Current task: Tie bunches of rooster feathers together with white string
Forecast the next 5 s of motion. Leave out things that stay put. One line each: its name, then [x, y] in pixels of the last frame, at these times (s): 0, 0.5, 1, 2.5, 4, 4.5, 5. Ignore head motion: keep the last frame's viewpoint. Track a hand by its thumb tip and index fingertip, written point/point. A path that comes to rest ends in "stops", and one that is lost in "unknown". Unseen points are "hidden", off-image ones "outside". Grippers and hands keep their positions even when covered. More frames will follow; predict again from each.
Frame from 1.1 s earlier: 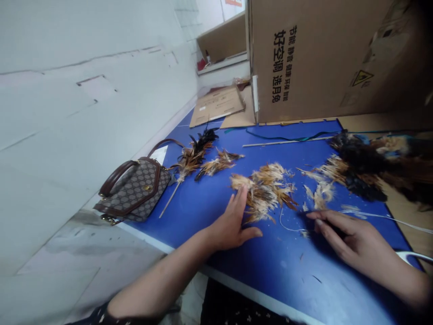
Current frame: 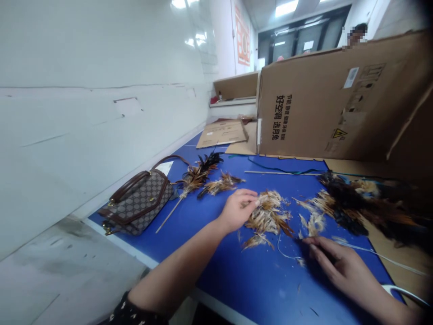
small bunch of brown and cream feathers: [261, 208] [285, 210] [287, 225] [285, 229] [287, 227] [278, 221] [284, 228]
left hand: [258, 202]/[260, 204] [288, 213]/[287, 218] [287, 224]/[286, 221] [285, 224]/[286, 227] [287, 227]/[287, 229] [272, 211]/[270, 216] [283, 223]/[283, 226]
right hand: [310, 249]/[303, 243] [297, 225]/[292, 214] [293, 228]/[291, 229] [285, 232]/[286, 238] [288, 227]/[286, 244] [289, 228]/[289, 245] [288, 229]/[282, 242]

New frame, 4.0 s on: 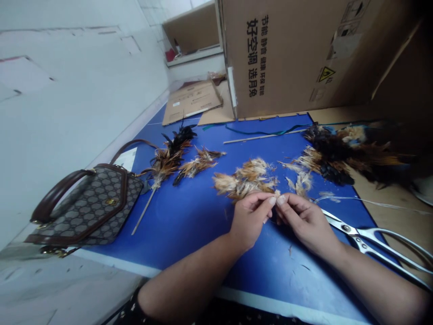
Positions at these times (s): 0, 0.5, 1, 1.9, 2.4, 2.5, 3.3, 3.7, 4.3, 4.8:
small bunch of brown and cream feathers: [275, 199] [266, 193] [272, 200] [263, 191] [270, 198] [272, 199] [270, 197] [275, 205] [273, 207] [277, 209]
left hand: [276, 199]/[276, 199] [257, 184]/[255, 190] [271, 195]/[271, 197] [256, 185]/[256, 192] [269, 195]/[269, 197] [271, 196]/[270, 198] [270, 195]/[270, 203] [277, 202]/[276, 206] [277, 202]/[273, 213] [282, 210]/[277, 219]
right hand: [277, 199]/[276, 215] [278, 199]/[280, 215] [277, 201]/[272, 214] [279, 197]/[274, 208] [277, 202]/[273, 208] [276, 203]/[273, 213] [281, 199]/[272, 184] [277, 204]/[269, 185] [278, 205]/[269, 195] [282, 200]/[278, 212]

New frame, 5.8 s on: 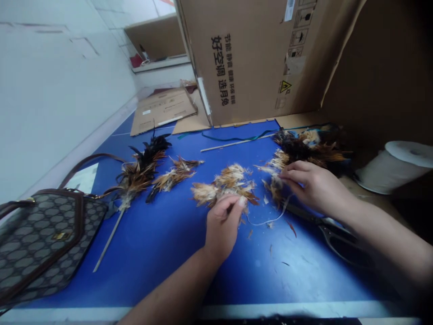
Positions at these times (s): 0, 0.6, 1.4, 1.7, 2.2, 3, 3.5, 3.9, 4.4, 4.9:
small bunch of brown and cream feathers: [243, 203] [245, 203] [251, 203] [252, 205] [253, 205] [251, 205] [255, 210] [251, 205] [253, 206] [232, 198]
tuft of pale grey-white feathers: [276, 185] [268, 182] [261, 201] [260, 210] [263, 214] [264, 215] [264, 219] [264, 217] [264, 220] [264, 210]
left hand: [243, 200]/[246, 206] [244, 200]/[248, 208] [250, 201]/[255, 201] [251, 202]/[256, 200] [252, 203]/[256, 201] [251, 202]/[253, 207] [256, 209]/[256, 213] [251, 203]/[254, 211] [253, 202]/[255, 206] [230, 192]/[235, 199]
right hand: [285, 181]/[277, 181] [273, 184]/[274, 186] [264, 200]/[270, 203] [259, 209]/[263, 205] [263, 200]/[262, 201] [263, 206]/[258, 203] [262, 207]/[260, 209] [262, 207]/[259, 206] [257, 213]/[255, 213] [264, 198]/[263, 184]

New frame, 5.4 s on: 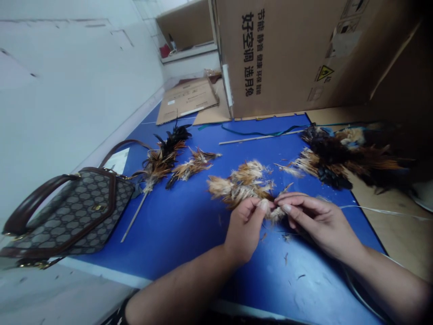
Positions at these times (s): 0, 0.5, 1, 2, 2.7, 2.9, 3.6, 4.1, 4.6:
small bunch of brown and cream feathers: [267, 208] [273, 213] [276, 217] [262, 204] [281, 220] [280, 222] [273, 213] stops
tuft of pale grey-white feathers: [278, 213] hidden hidden [283, 201] hidden hidden hidden hidden hidden
left hand: [267, 202]/[271, 207] [277, 210]/[273, 220] [280, 215]/[281, 225] [262, 200]/[266, 206] [283, 218]/[285, 219] [282, 218]/[284, 222] [275, 207]/[275, 220] [279, 215]/[281, 224] [277, 212]/[278, 224]
right hand: [284, 208]/[279, 207] [280, 212]/[275, 210] [283, 213]/[274, 210] [289, 202]/[289, 206] [279, 218]/[284, 226] [279, 222]/[283, 228] [284, 214]/[281, 210] [284, 214]/[279, 210] [286, 213]/[276, 210]

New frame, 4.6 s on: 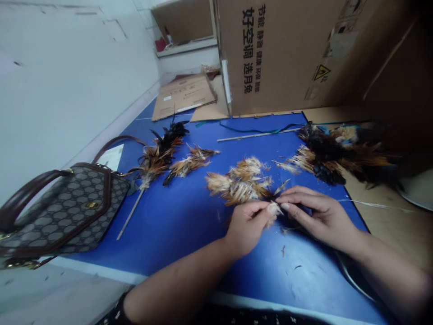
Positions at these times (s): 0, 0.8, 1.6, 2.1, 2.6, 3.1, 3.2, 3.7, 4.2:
small bunch of brown and cream feathers: [273, 209] [257, 200] [258, 200] [258, 200] [261, 199] [268, 205] [269, 205] [265, 203] [260, 198]
large silver scissors: [348, 265] [339, 249] [358, 206] [381, 213] stops
left hand: [276, 206]/[276, 218] [259, 197]/[261, 207] [259, 198]/[262, 206] [259, 196]/[263, 208] [261, 195]/[264, 208] [269, 201]/[272, 211] [271, 203]/[274, 212] [267, 199]/[270, 210] [260, 194]/[266, 201]
right hand: [285, 207]/[275, 205] [334, 255]/[321, 234] [365, 213]/[342, 205] [309, 196]/[309, 201] [283, 196]/[283, 195] [277, 204]/[274, 193] [276, 205]/[273, 194] [279, 208]/[277, 205] [281, 189]/[279, 191]

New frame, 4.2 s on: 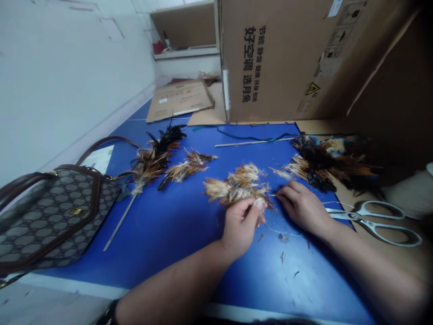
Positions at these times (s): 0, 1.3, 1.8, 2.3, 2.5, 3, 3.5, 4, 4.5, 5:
small bunch of brown and cream feathers: [260, 205] [264, 209] [268, 212] [262, 208] [259, 205] [258, 203] [252, 202] [257, 203] [263, 207] [250, 204]
left hand: [260, 201]/[265, 207] [267, 204]/[268, 211] [273, 210]/[269, 220] [267, 204]/[266, 214] [263, 200]/[264, 209] [260, 200]/[265, 203] [257, 197]/[257, 204] [262, 201]/[260, 206] [267, 205]/[266, 212] [251, 197]/[254, 203]
right hand: [278, 195]/[275, 197] [274, 208]/[271, 203] [274, 210]/[271, 213] [283, 174]/[281, 174] [280, 174]/[281, 177] [263, 210]/[267, 216] [266, 216]/[263, 215] [268, 207]/[266, 214] [267, 212]/[265, 216] [266, 216]/[262, 217]

